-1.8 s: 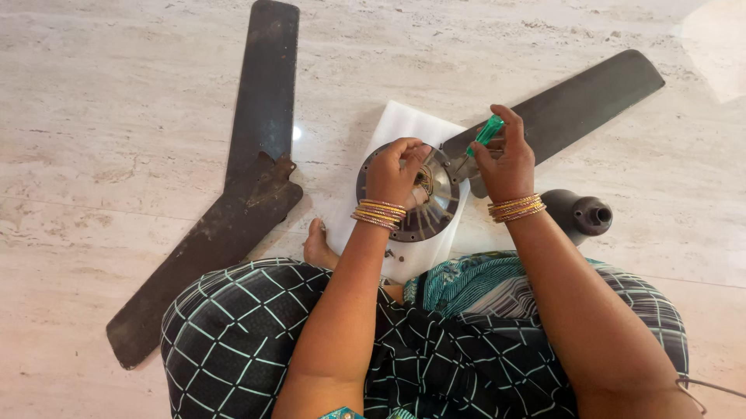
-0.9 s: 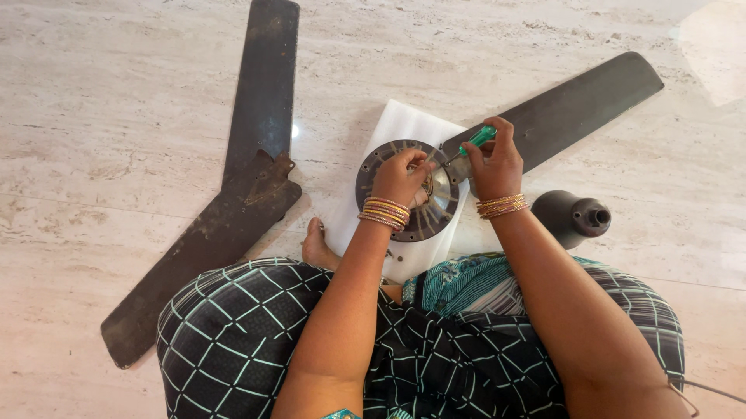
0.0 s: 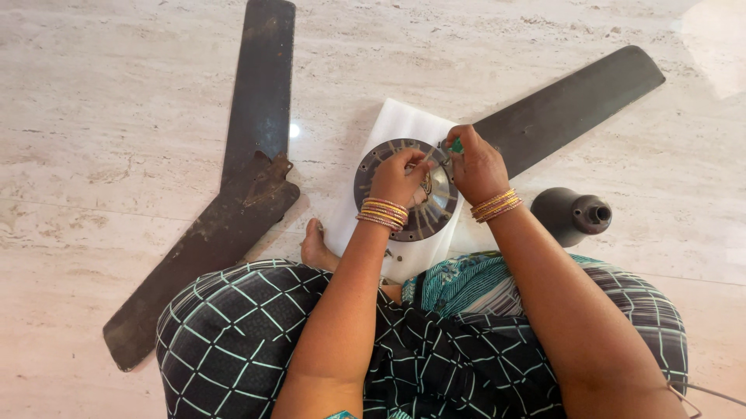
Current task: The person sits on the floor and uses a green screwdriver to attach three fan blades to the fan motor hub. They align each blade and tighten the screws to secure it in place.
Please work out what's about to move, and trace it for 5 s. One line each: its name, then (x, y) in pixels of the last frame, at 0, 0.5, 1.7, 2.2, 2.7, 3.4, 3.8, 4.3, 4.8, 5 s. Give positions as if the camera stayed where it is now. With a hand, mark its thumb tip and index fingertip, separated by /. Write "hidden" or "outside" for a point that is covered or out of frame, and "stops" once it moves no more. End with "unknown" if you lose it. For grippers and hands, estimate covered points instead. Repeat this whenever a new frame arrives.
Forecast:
green screwdriver: (455, 147) (469, 143) (446, 152) (451, 151) (471, 143) (474, 151) stops
left hand: (432, 164)/(422, 157) (436, 162)/(427, 156) (448, 159)/(450, 136) (461, 162)/(447, 143) (446, 149)/(440, 144) (443, 147)/(439, 145) stops
right hand: (453, 154)/(454, 138) (467, 139)/(470, 110) (450, 158)/(452, 142) (449, 159)/(452, 143) (456, 143)/(482, 137) (467, 139)/(487, 137) (465, 138)/(485, 139) stops

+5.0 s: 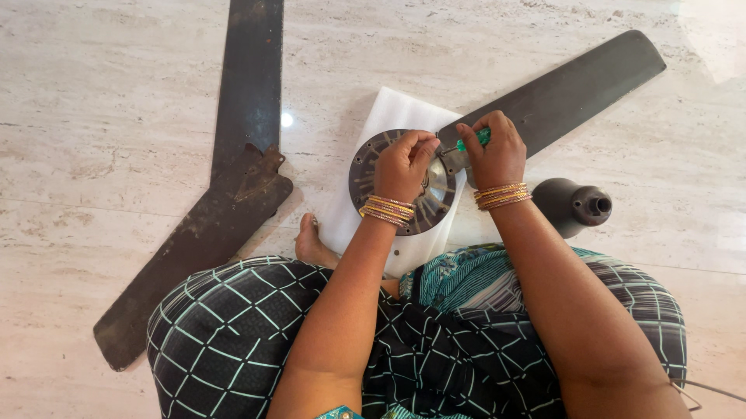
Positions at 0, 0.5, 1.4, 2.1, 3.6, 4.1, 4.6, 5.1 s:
green screwdriver: (467, 142) (466, 142) (450, 143) (443, 142) (453, 149) (450, 148) (443, 151) (443, 148)
left hand: (436, 142)/(433, 140) (435, 142)/(432, 142) (445, 150)/(457, 125) (447, 149)/(447, 127) (457, 158)/(459, 135) (455, 158)/(455, 135) (460, 157)/(448, 139) (456, 156)/(442, 141)
right hand: (457, 125)/(481, 133) (457, 127)/(479, 132) (447, 145)/(457, 113) (446, 150)/(453, 122) (454, 156)/(450, 120) (454, 157)/(445, 116) stops

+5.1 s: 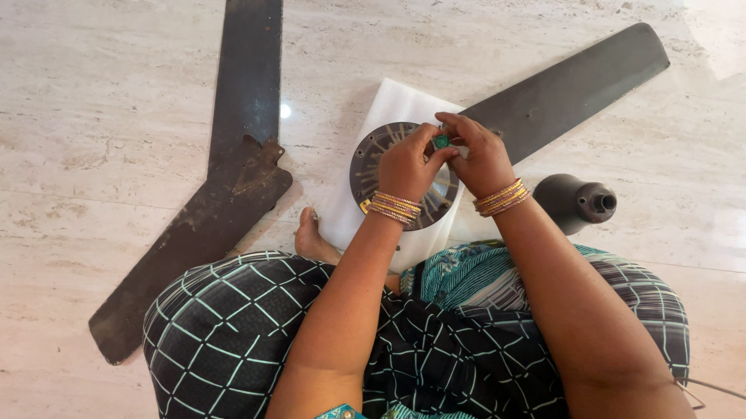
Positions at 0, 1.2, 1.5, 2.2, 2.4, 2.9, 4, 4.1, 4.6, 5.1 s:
green screwdriver: (442, 142) (446, 140) (447, 139) (441, 138) (443, 142) (435, 138) (412, 127) stops
left hand: (455, 150)/(440, 136) (457, 146)/(448, 126) (454, 142)/(452, 123) (453, 144)/(442, 129) (460, 147)/(436, 137) (452, 143)/(433, 131) (426, 125)/(412, 117) (428, 127)/(413, 119) stops
right hand: (449, 150)/(438, 113) (447, 150)/(440, 111) (451, 151)/(444, 104) (447, 150)/(436, 111) (446, 149)/(438, 128) (446, 149)/(436, 111) (447, 147)/(442, 140) (444, 143)/(443, 132) (442, 142)/(441, 132) (439, 144)/(447, 137)

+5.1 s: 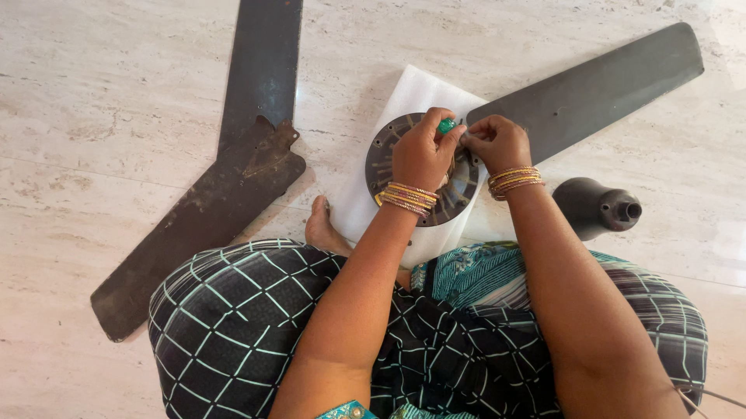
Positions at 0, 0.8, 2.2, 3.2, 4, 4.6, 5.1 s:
green screwdriver: (446, 126) (448, 128) (409, 136) (338, 227) (343, 218) (392, 228) (449, 192)
left hand: (463, 127)/(451, 118) (465, 126)/(452, 117) (422, 134)/(406, 123) (345, 222)/(333, 213) (349, 210)/(339, 206) (401, 227)/(389, 217) (392, 222)/(376, 194)
right hand: (467, 142)/(476, 135) (470, 143)/(470, 134) (456, 223)/(453, 220) (374, 237)/(374, 227) (417, 216)/(410, 221) (426, 227)/(426, 202) (438, 208)/(440, 204)

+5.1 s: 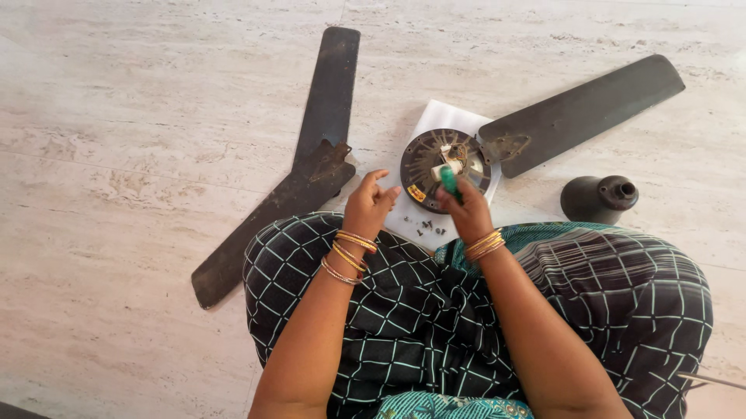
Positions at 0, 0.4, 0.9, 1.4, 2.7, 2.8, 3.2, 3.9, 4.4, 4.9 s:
green screwdriver: (449, 182) (512, 184) (501, 194) stops
left hand: (399, 191)/(389, 176) (406, 214)/(390, 195) (422, 212)/(401, 198) (409, 170)/(389, 168) (412, 175)/(401, 183) (415, 175)/(403, 184) (418, 185)/(409, 193) (420, 189)/(409, 197) (419, 188)/(407, 195) (413, 181)/(405, 188)
right hand: (441, 193)/(443, 193) (498, 176)/(485, 185) (487, 185)/(485, 186) stops

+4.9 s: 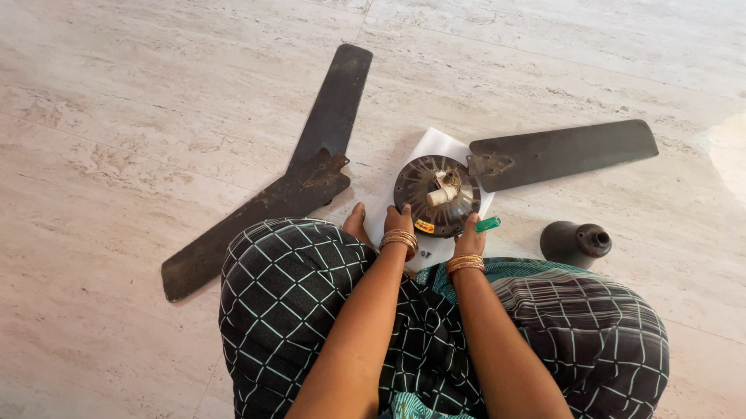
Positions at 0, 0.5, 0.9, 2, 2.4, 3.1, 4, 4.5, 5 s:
green screwdriver: (486, 225) (485, 227) (486, 230) (471, 225) (473, 228) (465, 216) (469, 223) (465, 223) (462, 227)
dark fan blade: (333, 109) (333, 109) (333, 109) (343, 103) (382, 97) (388, 107) stops
dark stained fan blade: (256, 220) (256, 220) (256, 220) (292, 213) (311, 204) (318, 206) (312, 205) (312, 207) (318, 212)
left hand: (407, 205)/(398, 211) (405, 202)/(397, 207) (366, 173)/(365, 171) (329, 156)/(320, 168) (353, 140)/(343, 147) (357, 183)/(357, 188) (413, 221)/(404, 234) (349, 173)/(331, 174) (323, 191)/(309, 192)
right hand: (476, 214)/(472, 214) (474, 216)/(475, 216) (475, 220)/(477, 219) (462, 213)/(462, 213) (462, 217)/(465, 215) (453, 211)/(461, 202) (458, 220)/(466, 209) (456, 219)/(459, 209) (450, 218)/(455, 210)

